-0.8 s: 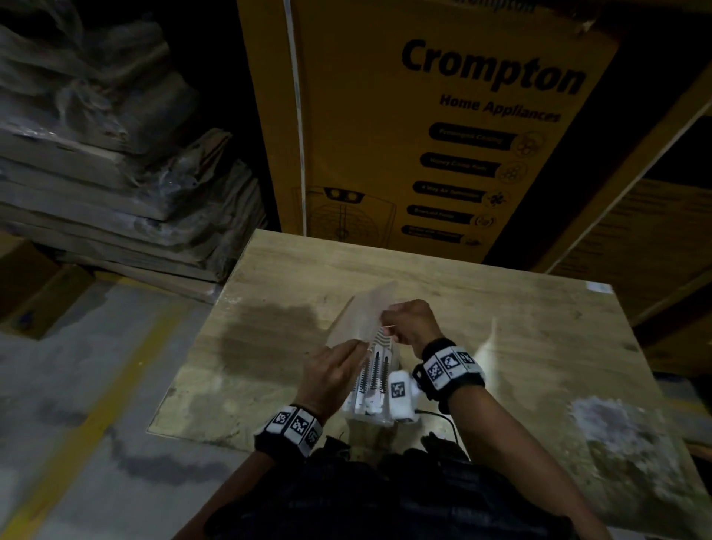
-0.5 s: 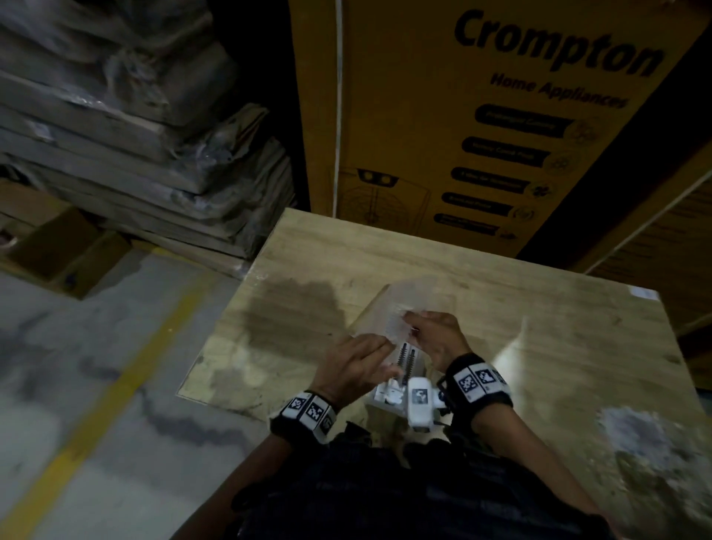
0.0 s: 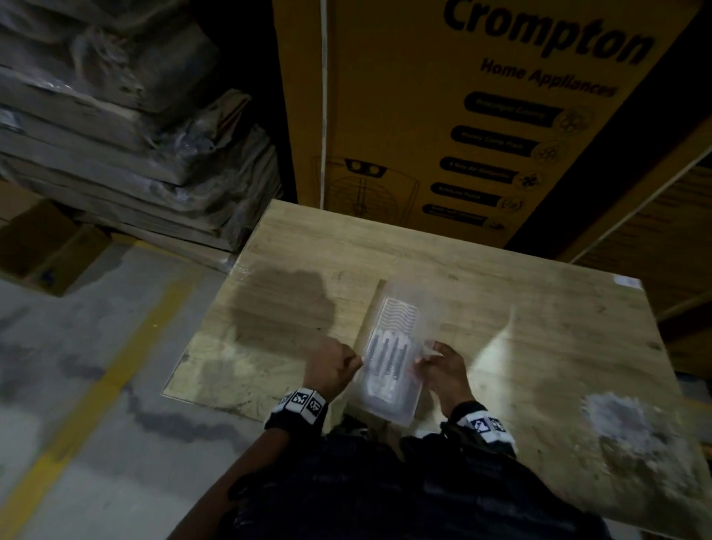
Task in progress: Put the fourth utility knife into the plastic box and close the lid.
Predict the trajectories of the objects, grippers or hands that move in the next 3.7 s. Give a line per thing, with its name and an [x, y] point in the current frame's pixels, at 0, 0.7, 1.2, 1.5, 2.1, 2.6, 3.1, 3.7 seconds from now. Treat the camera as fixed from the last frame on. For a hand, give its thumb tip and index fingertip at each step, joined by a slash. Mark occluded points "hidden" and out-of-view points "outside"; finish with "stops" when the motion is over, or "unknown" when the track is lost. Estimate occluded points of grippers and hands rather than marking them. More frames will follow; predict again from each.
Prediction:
left hand: [368, 357]/[346, 375] [355, 375]/[351, 373] [361, 365]/[352, 373] [361, 367]/[356, 356] [379, 332]/[352, 299] [378, 338]/[372, 286] [378, 339]/[372, 289] [372, 334]/[363, 292]
right hand: [418, 368]/[419, 348] [409, 365]/[409, 376] [399, 389]/[404, 376] [400, 389]/[407, 371] [401, 367]/[421, 331] [406, 363]/[410, 288] [404, 362]/[411, 290] [404, 355]/[411, 346]

